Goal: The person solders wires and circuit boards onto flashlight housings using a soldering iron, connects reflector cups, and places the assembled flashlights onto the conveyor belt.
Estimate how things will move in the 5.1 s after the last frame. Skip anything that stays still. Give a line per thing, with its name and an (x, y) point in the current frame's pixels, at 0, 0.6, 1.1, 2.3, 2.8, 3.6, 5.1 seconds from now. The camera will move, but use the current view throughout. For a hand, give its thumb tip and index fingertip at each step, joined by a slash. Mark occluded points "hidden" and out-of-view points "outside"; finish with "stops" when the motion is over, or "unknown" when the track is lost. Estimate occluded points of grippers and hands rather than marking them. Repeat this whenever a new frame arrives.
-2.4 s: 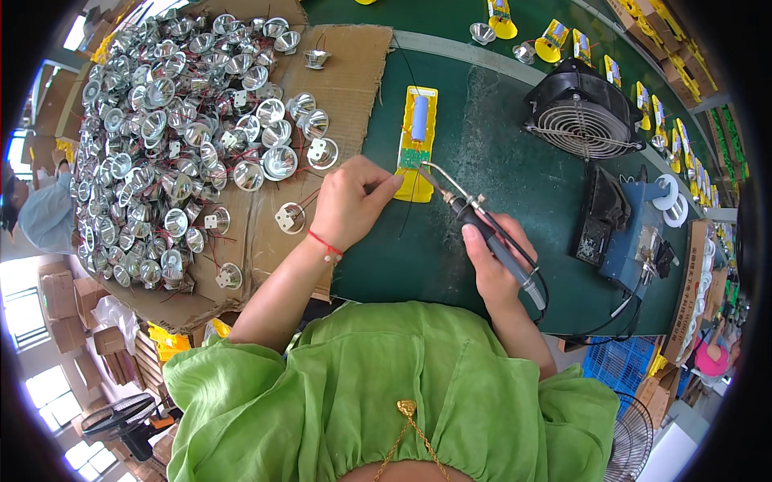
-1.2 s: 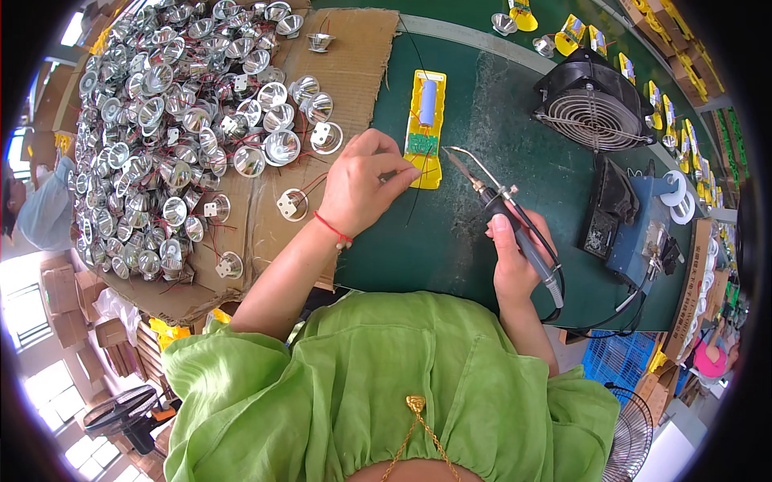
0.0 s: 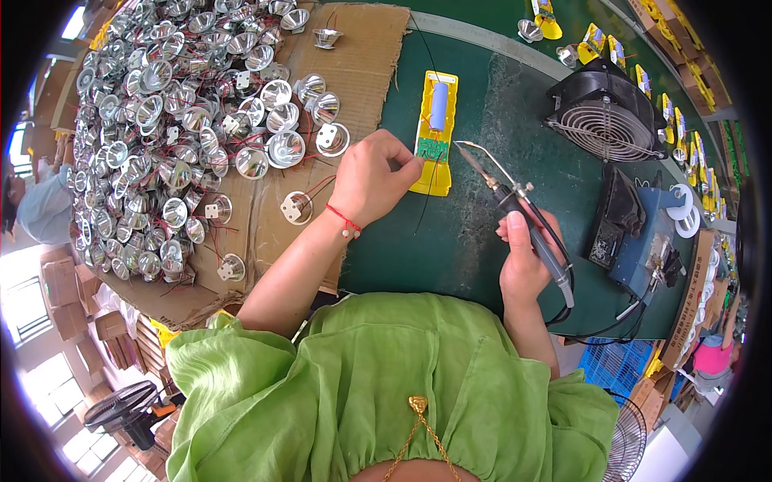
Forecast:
soldering iron: (519, 214) (535, 232) (528, 240) (530, 247) (505, 245) (523, 255) (506, 252)
yellow flashlight housing: (434, 133) (480, 56) (559, 24) stops
yellow flashlight housing: hidden outside outside (443, 157) stops
silver reflector cup: hidden (459, 116) (558, 49) stops
silver reflector cup: (326, 37) (326, 37) hidden (382, 163) (407, 240) stops
left hand: (418, 164)/(404, 169) (447, 82)/(435, 82) outside (395, 122)/(389, 122) (420, 189)/(407, 191) (420, 187)/(400, 176) (420, 203)/(414, 202)
right hand: (510, 216)/(519, 205) (524, 231)/(533, 223) (513, 236)/(522, 228) (517, 249)/(531, 237) (486, 243)/(500, 232) (511, 252)/(523, 241) (489, 253)/(502, 240)

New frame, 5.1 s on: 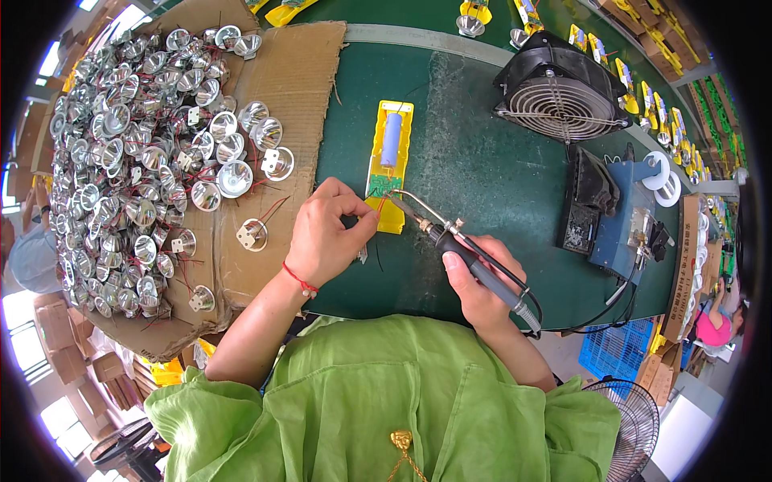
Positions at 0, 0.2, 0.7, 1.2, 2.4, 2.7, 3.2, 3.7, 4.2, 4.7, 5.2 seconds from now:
soldering iron: (464, 254) (462, 255) (490, 245) (494, 242) (499, 232) (472, 266) (451, 257) (469, 256) stops
yellow flashlight housing: (388, 165) (388, 165) (388, 165) (404, 104) outside stops
silver reflector cup: (362, 253) (362, 253) (361, 252) (382, 177) (458, 17) stops
left hand: (372, 215)/(367, 215) (373, 215)/(369, 217) (372, 216)/(366, 220) (374, 134)/(372, 142) (271, 204)/(265, 208) (326, 212)/(323, 221) (362, 205)/(352, 208) (362, 205)/(349, 208) (355, 235)/(353, 221) (363, 210)/(357, 207) (373, 208)/(363, 208)
right hand: (446, 257)/(459, 242) (444, 256)/(457, 241) (475, 248)/(487, 234) (479, 242)/(489, 232) (492, 236)/(500, 225) (460, 270)/(473, 253) (433, 252)/(444, 241) (457, 254)/(469, 240) (456, 260)/(467, 245) (445, 264)/(459, 250) (454, 259)/(464, 246)

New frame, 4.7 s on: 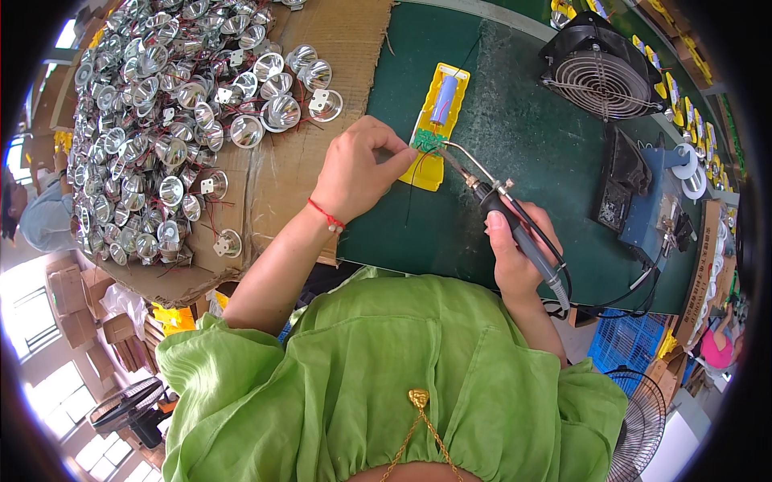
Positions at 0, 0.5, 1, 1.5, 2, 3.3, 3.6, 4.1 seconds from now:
soldering iron: (504, 212) (510, 214) (536, 208) (528, 207) (525, 210) (551, 186) (555, 188) (553, 194)
yellow flashlight housing: (434, 127) (434, 127) (436, 126) (449, 4) outside stops
yellow flashlight housing: outside outside outside outside outside (422, 98) stops
silver reflector cup: hidden hidden (386, 188) (420, 50) outside stops
left hand: (410, 157)/(403, 154) (420, 157)/(408, 157) (411, 146)/(401, 151) (425, 23)/(416, 26) outside (376, 224)/(371, 199) stops
right hand: (490, 216)/(504, 205) (499, 212)/(508, 202) (529, 208)/(537, 198) (518, 212)/(527, 204) (514, 216)/(523, 209) (543, 174)/(541, 173) (549, 178)/(545, 176) (548, 183)/(544, 180)

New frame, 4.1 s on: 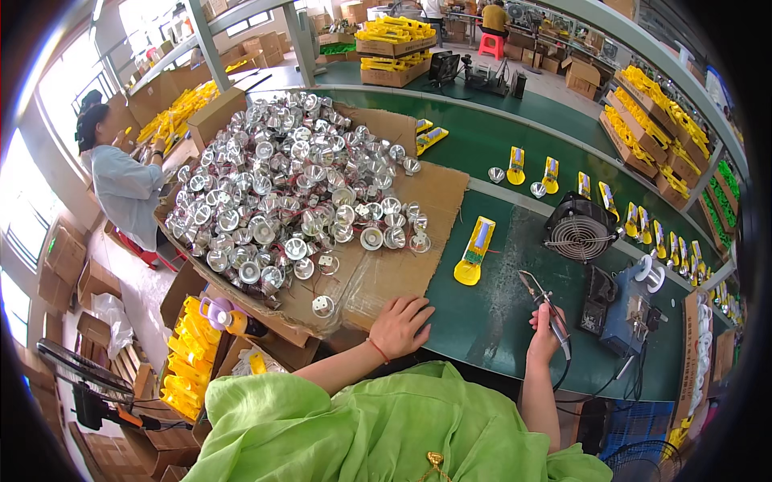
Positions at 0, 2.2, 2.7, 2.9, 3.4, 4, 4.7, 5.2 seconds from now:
soldering iron: (549, 313) (545, 302) (514, 298) (510, 295) (525, 304) (528, 305) (514, 302) (509, 302)
silver reflector cup: (419, 242) (443, 274) hidden hidden hidden hidden hidden hidden
left hand: (427, 327)/(433, 308) (445, 263)/(442, 264) (461, 266)/(452, 268) stops
right hand: (545, 305)/(543, 306) (539, 305)/(546, 297) (503, 296)/(510, 289) (500, 291)/(506, 286) (510, 297)/(514, 293) (515, 301)/(520, 296) (503, 298)/(509, 293) (499, 299)/(507, 292)

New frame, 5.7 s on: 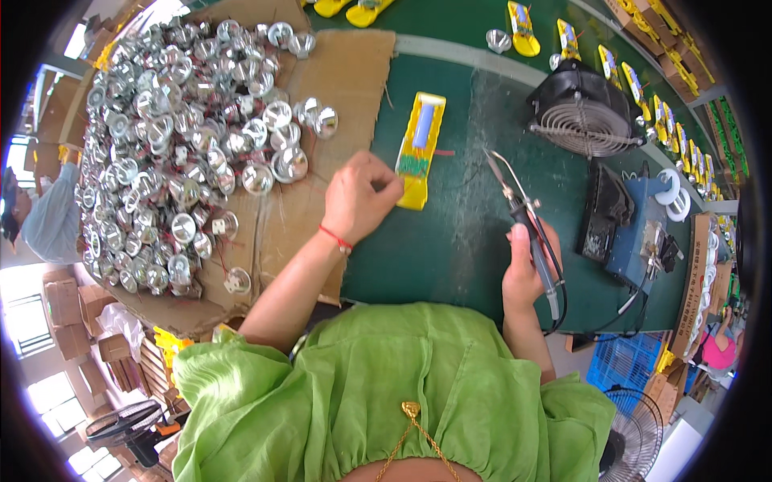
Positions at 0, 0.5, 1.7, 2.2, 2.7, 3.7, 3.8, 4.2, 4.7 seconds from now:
soldering iron: (528, 229) (521, 229) (535, 220) (487, 266) (483, 252) (482, 251) (488, 250) (505, 257) (499, 263)
yellow flashlight housing: (419, 151) (450, 69) (529, 35) stops
silver reflector cup: hidden (439, 106) (504, 68) stops
silver reflector cup: (288, 164) hidden hidden (380, 226) (389, 223) (390, 243) stops
left hand: (397, 181)/(389, 181) (438, 78)/(426, 84) (311, 166)/(309, 162) (382, 199)/(381, 199) (404, 188)/(393, 187) (407, 192)/(397, 194) (407, 192)/(397, 194) (405, 194)/(399, 194) (407, 214)/(400, 208)
right hand: (516, 228)/(526, 217) (506, 225)/(515, 218) (529, 213)/(532, 205) (468, 263)/(482, 247) (466, 248)/(478, 238) (467, 245)/(477, 237) (471, 246)/(482, 237) (491, 253)/(502, 243) (484, 261)/(494, 252)

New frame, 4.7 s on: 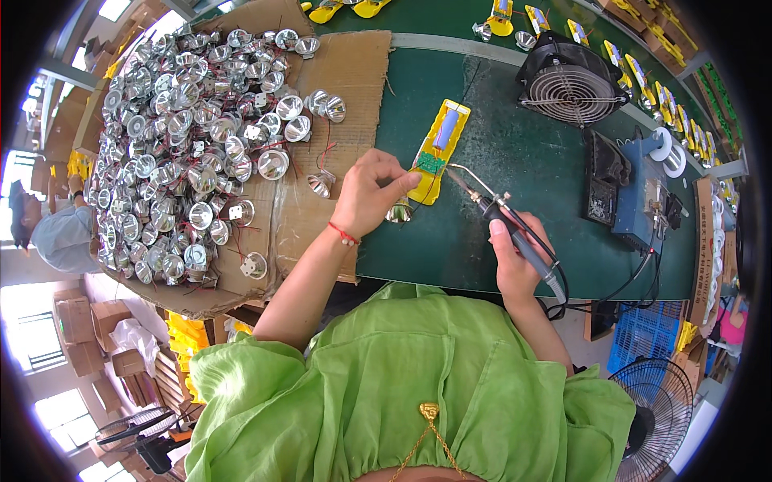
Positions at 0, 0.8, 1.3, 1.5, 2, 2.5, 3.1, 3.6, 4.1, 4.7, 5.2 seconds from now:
soldering iron: (507, 225) (490, 223) (506, 227) (495, 225) (505, 222) (547, 218) (535, 221) (535, 216) (535, 220) (541, 219) (548, 207)
yellow flashlight housing: (372, 6) (372, 6) (372, 6) (372, 6) (372, 6) (372, 6) outside (431, 124) (434, 139) stops
left hand: (415, 189)/(408, 185) (424, 189)/(410, 188) (425, 189)/(412, 188) (426, 190)/(412, 190) (422, 189)/(410, 188) (402, 172)/(395, 172) (409, 10)/(385, 2) (429, 156)/(404, 158) (362, 12)/(334, 6) outside/(336, 3) (79, 199)/(81, 198)
right hand: (492, 224)/(501, 215) (477, 219)/(485, 212) (491, 223)/(500, 214) (481, 222)/(488, 214) (492, 219)/(501, 210) (539, 219)/(545, 210) (521, 219)/(534, 209) (524, 216)/(532, 210) (520, 218)/(533, 211) (531, 216)/(536, 210) (541, 201)/(540, 201)

